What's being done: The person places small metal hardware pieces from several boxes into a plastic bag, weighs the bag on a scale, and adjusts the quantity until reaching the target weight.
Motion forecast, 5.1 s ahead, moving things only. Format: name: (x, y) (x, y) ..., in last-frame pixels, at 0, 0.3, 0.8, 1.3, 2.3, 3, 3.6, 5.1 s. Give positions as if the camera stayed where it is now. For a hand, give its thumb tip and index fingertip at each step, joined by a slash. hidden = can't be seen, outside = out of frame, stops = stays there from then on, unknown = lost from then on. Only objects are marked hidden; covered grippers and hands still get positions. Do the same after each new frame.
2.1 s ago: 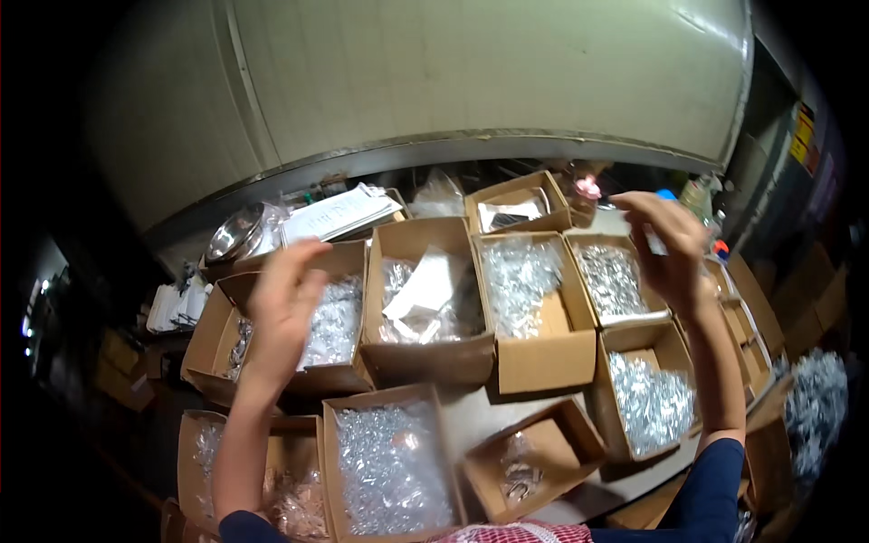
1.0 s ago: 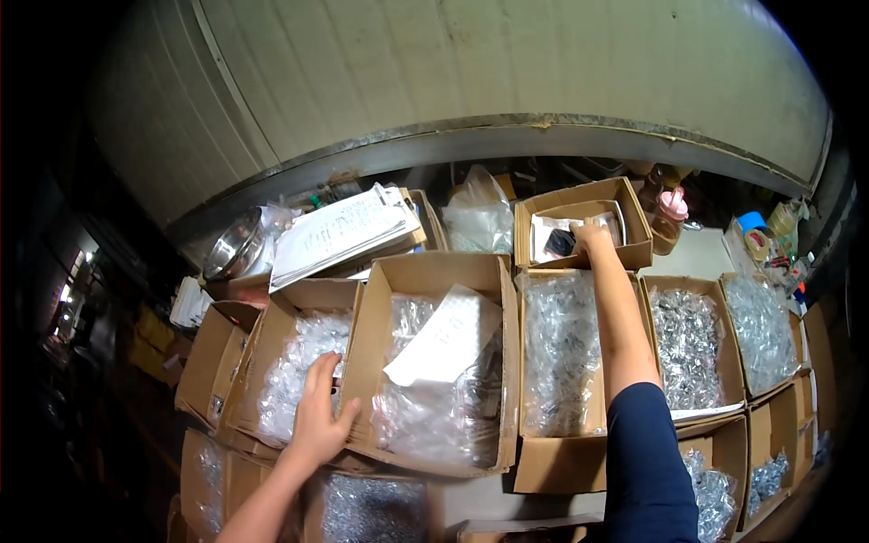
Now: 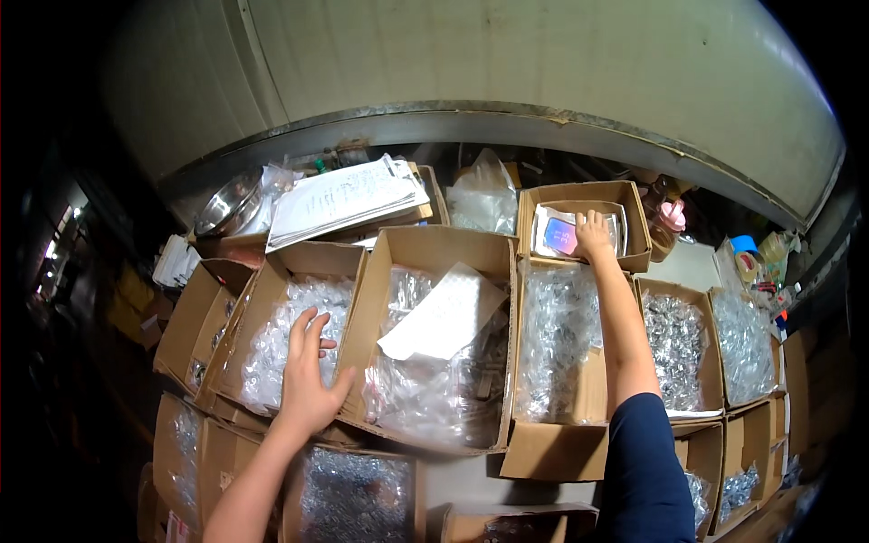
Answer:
small bag of white plastic parts: hidden hidden hidden hidden (320, 342) (259, 370) (305, 488) (528, 537)
small clear bag of dark metal fittings: hidden hidden hidden hidden hidden (478, 361) (371, 446) (537, 533)
left hand: (349, 371)/(326, 318) (350, 362)/(325, 308) (362, 348)/(354, 322) (228, 304)/(233, 303) (337, 346)/(332, 337) (255, 344)/(267, 363) (310, 437)/(361, 475) (544, 516)/(550, 518)
right hand: (575, 249)/(582, 218) (569, 227)/(573, 202) (576, 425)/(572, 403) (688, 540)/(689, 533) outside/(511, 538) (469, 375)/(479, 360) (388, 451)/(401, 450) (662, 420)/(658, 418)

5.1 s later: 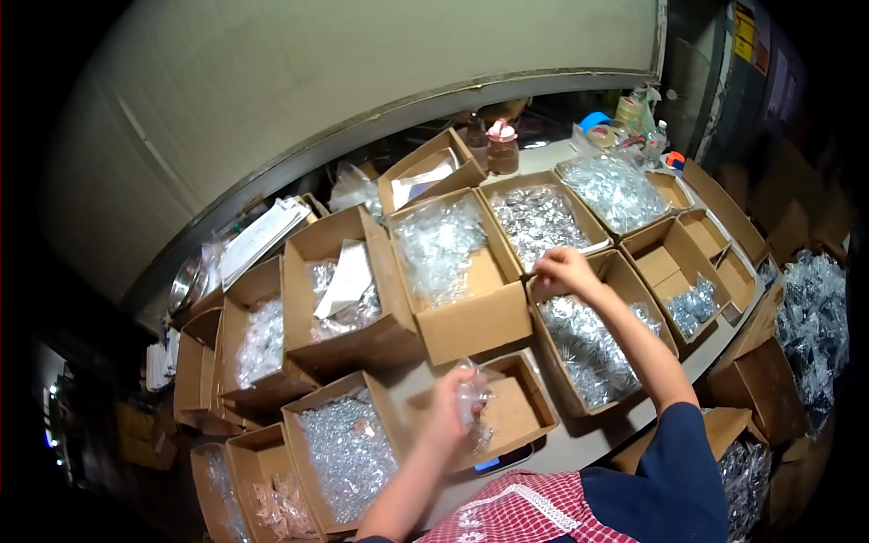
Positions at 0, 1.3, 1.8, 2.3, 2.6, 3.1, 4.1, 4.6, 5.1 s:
small bag of bluish screws: hidden hidden (694, 290) (693, 297) (625, 310) (461, 411) (496, 413) stops
small bag of white plastic parts: (468, 396) (497, 382) (510, 412) (496, 430) (523, 432) (457, 438) (475, 422) hidden hidden
small clear bag of dark metal fittings: (474, 390) (511, 359) (524, 381) (514, 394) (542, 396) (462, 411) (478, 395) hidden hidden
tiny bag of small screws: hidden hidden hidden hidden hidden hidden (368, 409) (266, 446) hidden
left hand: (469, 372)/(476, 373) (511, 326)/(515, 317) (527, 358)/(531, 362) (510, 384)/(518, 377) (538, 381)/(550, 368) (446, 398)/(450, 388) (376, 403)/(374, 401) (244, 428)/(249, 421) (268, 463)/(270, 461)
right hand: (536, 267)/(537, 270) (636, 213)/(636, 204) (654, 255)/(654, 242) (698, 287)/(700, 283) (641, 305)/(635, 300) (577, 322)/(580, 322) (607, 348)/(602, 339) (622, 349)/(619, 338) (631, 344)/(626, 335)

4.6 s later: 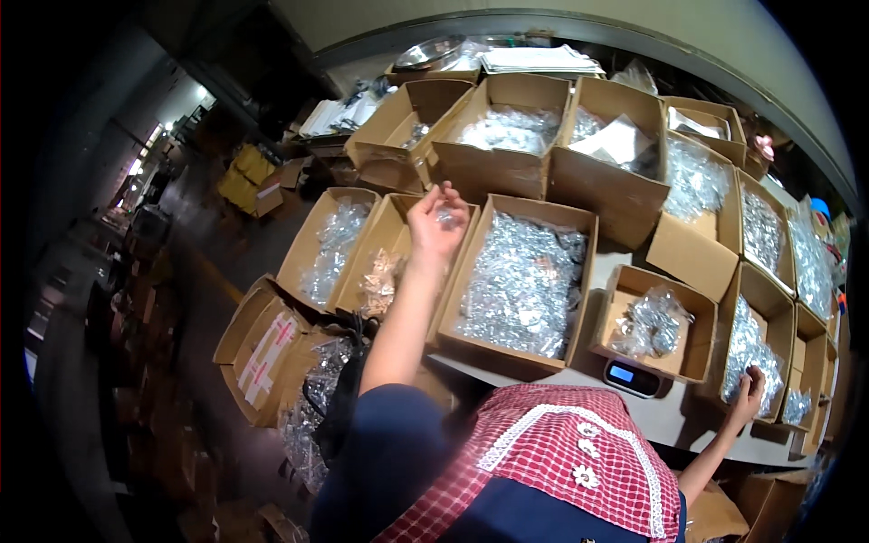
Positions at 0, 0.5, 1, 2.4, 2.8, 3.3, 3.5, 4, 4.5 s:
small bag of wooden dowels: hidden (415, 261) (326, 277) (636, 314) stops
left hand: (437, 186)/(448, 184) (417, 238)/(419, 238) (334, 255)/(330, 261) (618, 239)/(617, 221) (248, 275)/(251, 279) (301, 391)/(297, 390) (300, 407)/(312, 407) (561, 386)/(562, 383) (505, 362)/(503, 354)
right hand: (749, 377)/(752, 367) (751, 382)/(753, 372) (754, 383)/(758, 373) (744, 381)/(743, 373) (740, 380)/(741, 369) (744, 395)/(749, 378) (733, 514)/(747, 505) outside outside

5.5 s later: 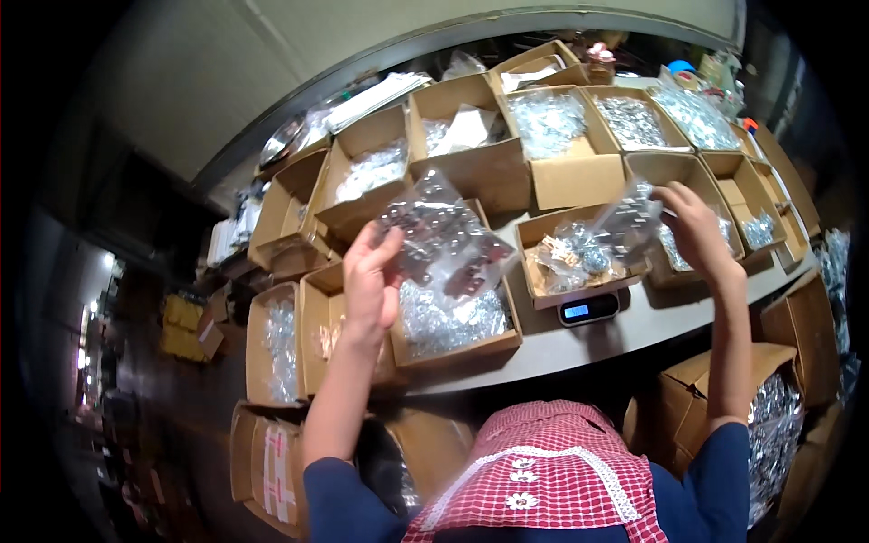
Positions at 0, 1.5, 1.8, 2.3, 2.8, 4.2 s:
large clear zip bag of metal hinges: (443, 242) (572, 258) (572, 258) (572, 258) (572, 258) (514, 289)
clear bag of silver metal brackets: (627, 224) (576, 248) (576, 248) (576, 248) (576, 248) (565, 251)
left hand: (397, 230)/(403, 216) (513, 269)/(501, 248) (517, 268)/(498, 246) (522, 273)/(500, 252) (515, 249)/(510, 234) (476, 271)/(499, 264)
right hand: (673, 215)/(662, 198) (671, 258)/(668, 245) (643, 246)/(648, 230) (642, 248)/(647, 235) (623, 239)/(627, 225) (588, 251)/(595, 238)

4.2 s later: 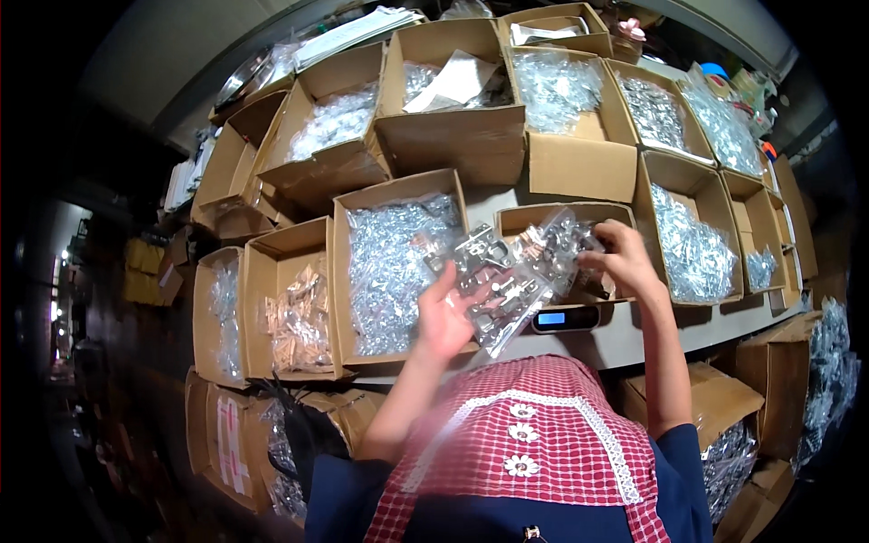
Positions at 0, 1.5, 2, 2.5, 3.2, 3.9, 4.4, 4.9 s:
large clear zip bag of metal hinges: (489, 288) (468, 295) (477, 310) (482, 330) (477, 328) (482, 342) (475, 329) (474, 325)
clear bag of silver metal brackets: (557, 248) (482, 292) hidden hidden hidden hidden hidden hidden
small bag of bluish screws: hidden (584, 259) (588, 260) (565, 262) (474, 331) hidden hidden hidden
small bag of wooden dowels: hidden (541, 244) (541, 244) (541, 244) (541, 244) (541, 244) (589, 247) (623, 227)
left hand: (447, 262)/(476, 254) (392, 281)/(451, 254) (393, 282)/(462, 270) (475, 333)/(481, 326) (440, 321)/(467, 307) (466, 367)/(480, 348) (439, 347)/(476, 290) (443, 345)/(484, 291)
right hand: (585, 258)/(596, 243) (529, 314)/(527, 283) (587, 279)/(595, 270) (588, 294)/(589, 287) (593, 235)/(595, 233) (550, 316)/(527, 296) (594, 261)/(586, 240) (646, 229)/(645, 211)

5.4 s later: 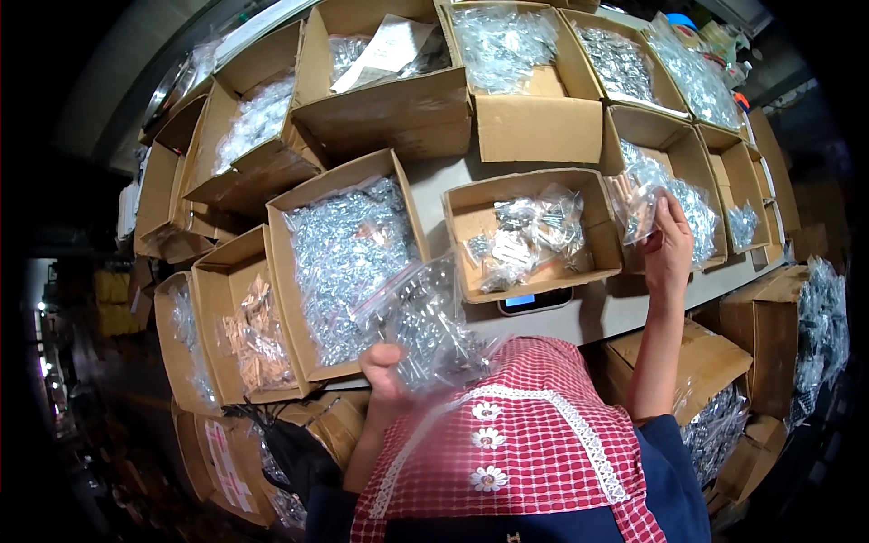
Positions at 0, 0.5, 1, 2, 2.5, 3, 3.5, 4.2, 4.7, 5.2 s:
large clear zip bag of metal hinges: (428, 329) (433, 323) (434, 325) (454, 312) (429, 324) (421, 313) (419, 311) (427, 306) (437, 298) (437, 303)
small bag of wooden dowels: (633, 204) (620, 223) (603, 232) (565, 251) (565, 251) (565, 251) (565, 251) (565, 251) (565, 251) hidden
small bag of white plastic parts: (509, 258) (509, 258) (509, 258) (509, 258) (509, 258) (502, 265) (535, 239) (502, 253) (470, 267) hidden
small clear bag of dark metal fittings: hidden hidden hidden hidden hidden hidden (501, 268) (501, 217) (467, 170) (157, 210)
small bag of silver bolts: (554, 220) (554, 220) (544, 214) (493, 61) hidden hidden hidden hidden hidden hidden
left hand: (391, 361)/(414, 287) (397, 343)/(423, 293) (404, 342)/(430, 288) (434, 324)/(445, 309) (411, 342)/(453, 276) (378, 333)/(415, 281) (370, 328)/(411, 279) (391, 325)/(403, 303) (400, 315)/(418, 294) (422, 301)/(449, 287)
right hand: (664, 201)/(654, 188) (655, 209)/(651, 194) (550, 230)/(555, 217) (502, 50)/(491, 50) (553, 115)/(537, 114) (511, 271)/(507, 258) (544, 208)/(534, 206) (534, 194)/(535, 208) (488, 192)/(471, 188) (149, 181)/(148, 183)

